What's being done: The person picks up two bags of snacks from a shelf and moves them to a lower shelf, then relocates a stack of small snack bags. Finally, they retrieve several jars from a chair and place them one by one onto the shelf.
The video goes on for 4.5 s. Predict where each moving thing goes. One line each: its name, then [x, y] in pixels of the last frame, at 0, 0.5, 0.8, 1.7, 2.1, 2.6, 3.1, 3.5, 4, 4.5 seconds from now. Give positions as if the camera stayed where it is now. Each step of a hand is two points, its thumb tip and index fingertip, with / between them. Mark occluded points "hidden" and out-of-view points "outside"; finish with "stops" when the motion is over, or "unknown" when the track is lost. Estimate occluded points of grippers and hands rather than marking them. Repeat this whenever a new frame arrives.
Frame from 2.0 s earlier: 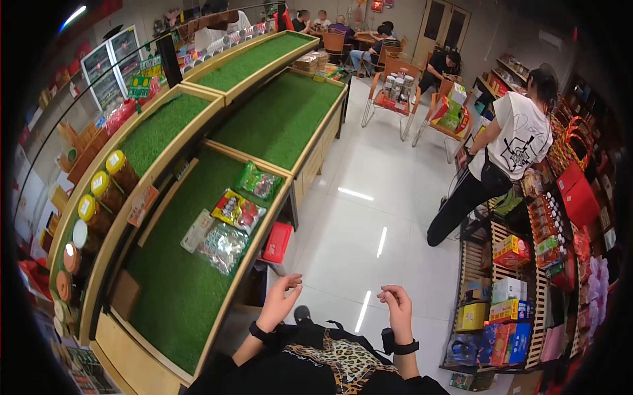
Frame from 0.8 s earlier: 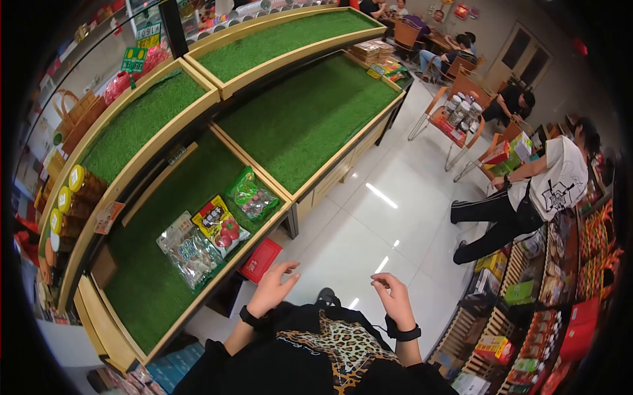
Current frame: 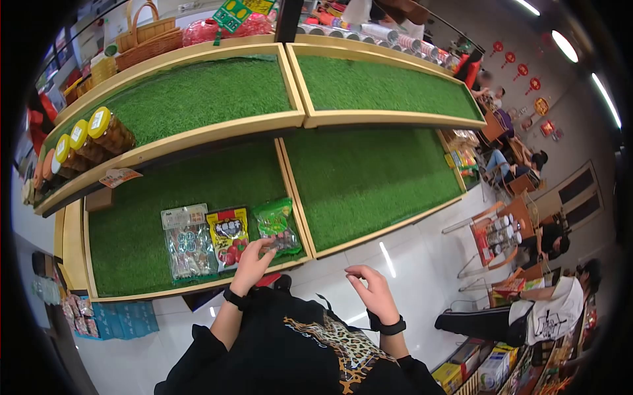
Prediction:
green snack bag: [277, 227] [277, 227] [276, 229] [300, 249] [340, 243] [390, 265] [447, 282] [456, 278] [473, 238] [473, 220]
left hand: [273, 253]/[270, 243] [263, 239]/[261, 235] [259, 242]/[258, 241] [292, 248]/[290, 236] [327, 241]/[330, 230] [390, 258]/[391, 247] [455, 275]/[457, 267] [466, 267]/[467, 262] [483, 222]/[483, 219] [482, 204]/[481, 203]
right hand: [350, 278]/[349, 272] [308, 248]/[307, 244] [291, 241]/[293, 230] [314, 251]/[310, 238] [362, 249]/[361, 241] [408, 278]/[406, 273] [463, 294]/[460, 296] [473, 288]/[471, 292] [489, 247]/[486, 248] [490, 225]/[489, 226]

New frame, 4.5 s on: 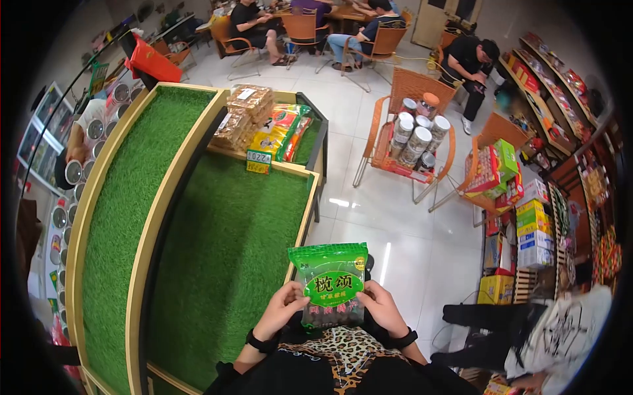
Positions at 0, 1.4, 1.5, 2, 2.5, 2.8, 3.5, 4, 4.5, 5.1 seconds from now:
green snack bag: [331, 284] [334, 144] [328, 145] [308, 131] [274, 131] [276, 135] stops
left hand: [307, 299]/[305, 293] [319, 150]/[316, 147] [312, 151]/[310, 148] [294, 129]/[292, 131] [269, 123]/[261, 129] [297, 168]/[292, 178] [409, 256]/[404, 265] [460, 270]/[458, 276] [445, 342]/[441, 348] [378, 386]/[373, 389]
right hand: [359, 293]/[358, 292] [358, 142]/[358, 145] [353, 142]/[353, 145] [326, 124]/[327, 126] [287, 139]/[285, 145] [276, 134]/[275, 142] [315, 199]/[317, 204] [364, 265]/[368, 267] [318, 328]/[323, 327] [285, 352]/[290, 352]

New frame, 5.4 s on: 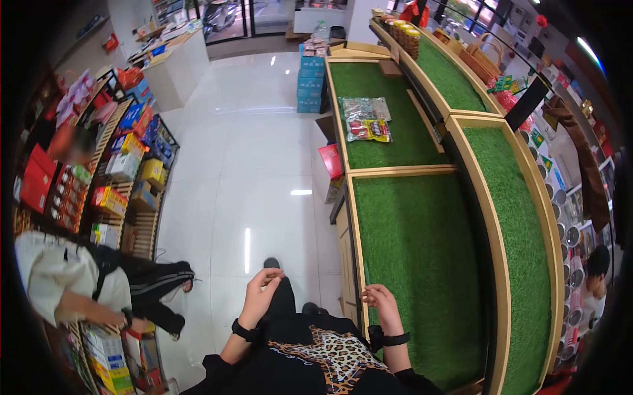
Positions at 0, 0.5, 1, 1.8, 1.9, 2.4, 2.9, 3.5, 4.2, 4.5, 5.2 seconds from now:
yellow dried plum bag: [368, 130] [368, 130] [368, 130] [368, 130] [368, 130] [368, 130] [369, 130] [340, 161] [232, 247] [245, 286] [339, 379]
left hand: [277, 279]/[280, 272] [224, 197]/[228, 193] [233, 160]/[236, 157] [312, 101]/[315, 100] [320, 97]/[323, 98] [354, 115]/[355, 118] [356, 130]/[352, 132] [328, 153]/[334, 163] [250, 237]/[266, 249] [265, 276]/[277, 289] [340, 349]/[339, 357]
right hand: [371, 290]/[365, 289] [320, 205]/[315, 206] [306, 176]/[305, 176] [366, 124]/[365, 127] [370, 126]/[368, 129] [359, 133]/[355, 135] [355, 136]/[352, 143] [319, 162]/[328, 175] [222, 224]/[222, 244] [234, 261]/[231, 277] [297, 352]/[296, 358]

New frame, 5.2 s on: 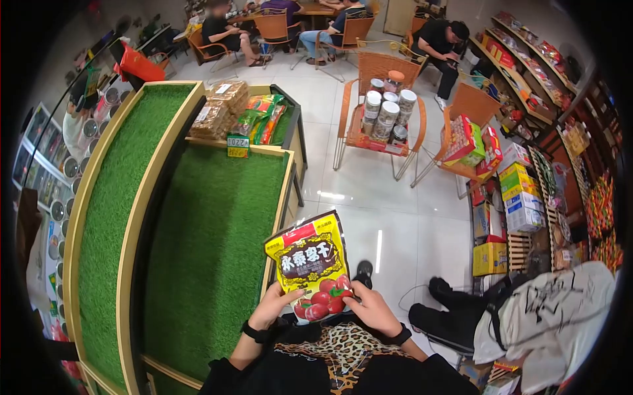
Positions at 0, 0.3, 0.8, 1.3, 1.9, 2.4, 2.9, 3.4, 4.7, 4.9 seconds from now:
yellow dried plum bag: [312, 267] [315, 224] [365, 152] [353, 128] [295, 80] [271, 89] [258, 105] [259, 98] hidden hidden
left hand: [302, 291]/[304, 277] [311, 252]/[310, 239] [357, 184]/[353, 176] [346, 158]/[343, 153] [283, 102]/[273, 96] [285, 100]/[275, 102] [274, 110]/[268, 123] [322, 147]/[317, 163] [432, 254]/[434, 272] [416, 283]/[421, 301]
right hand: [345, 299]/[348, 289] [347, 251]/[345, 233] [383, 175]/[379, 165] [367, 154]/[357, 151] [312, 99]/[307, 102] [282, 96]/[281, 101] [259, 106]/[262, 114] [254, 121]/[265, 128] [324, 281]/[327, 276] [306, 310]/[307, 307]

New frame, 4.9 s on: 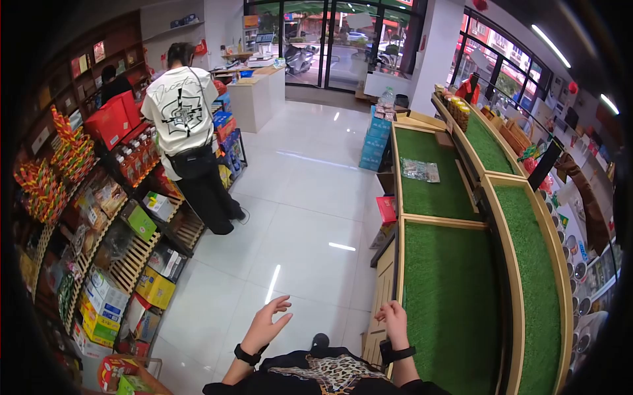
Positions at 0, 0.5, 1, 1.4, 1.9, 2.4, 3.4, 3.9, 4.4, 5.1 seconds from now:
left hand: [292, 317]/[288, 299] [318, 279]/[314, 262] [305, 198]/[305, 185] [292, 181]/[293, 172] [318, 149]/[316, 141] [346, 137]/[344, 130] [330, 109]/[330, 105] [334, 103]/[333, 100] [353, 94]/[352, 91] [355, 89]/[355, 88]
right hand: [384, 306]/[382, 308] [391, 272]/[393, 273] [372, 207]/[376, 212] [352, 188]/[359, 194] [365, 152]/[367, 152] [379, 146]/[385, 148] [361, 115]/[364, 115] [355, 106]/[360, 107] [376, 99]/[379, 100] [375, 94]/[377, 94]

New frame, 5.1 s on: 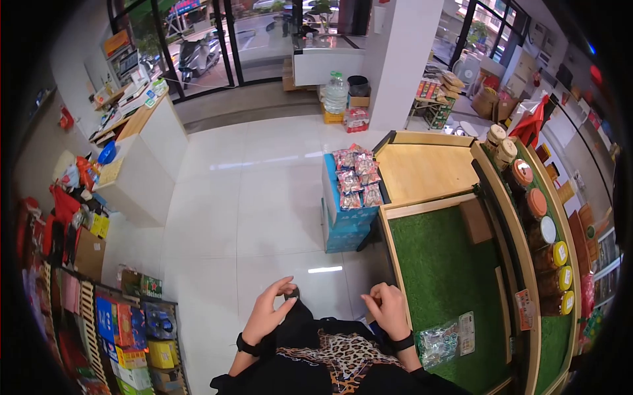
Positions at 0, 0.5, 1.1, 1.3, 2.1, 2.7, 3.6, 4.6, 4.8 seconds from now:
left hand: [294, 300]/[290, 279] [254, 223]/[255, 204] [315, 158]/[320, 146] [331, 147]/[335, 136] [356, 148]/[358, 151] [359, 156]/[363, 158] [342, 237]/[352, 238] [420, 316]/[429, 318] [434, 317]/[438, 317]
right hand: [364, 296]/[374, 296] [337, 233]/[341, 232] [378, 194]/[382, 196] [382, 179]/[387, 181] [365, 171]/[368, 176] [360, 173]/[363, 181] [304, 304]/[305, 302] [363, 368]/[361, 364] [389, 364]/[385, 360]

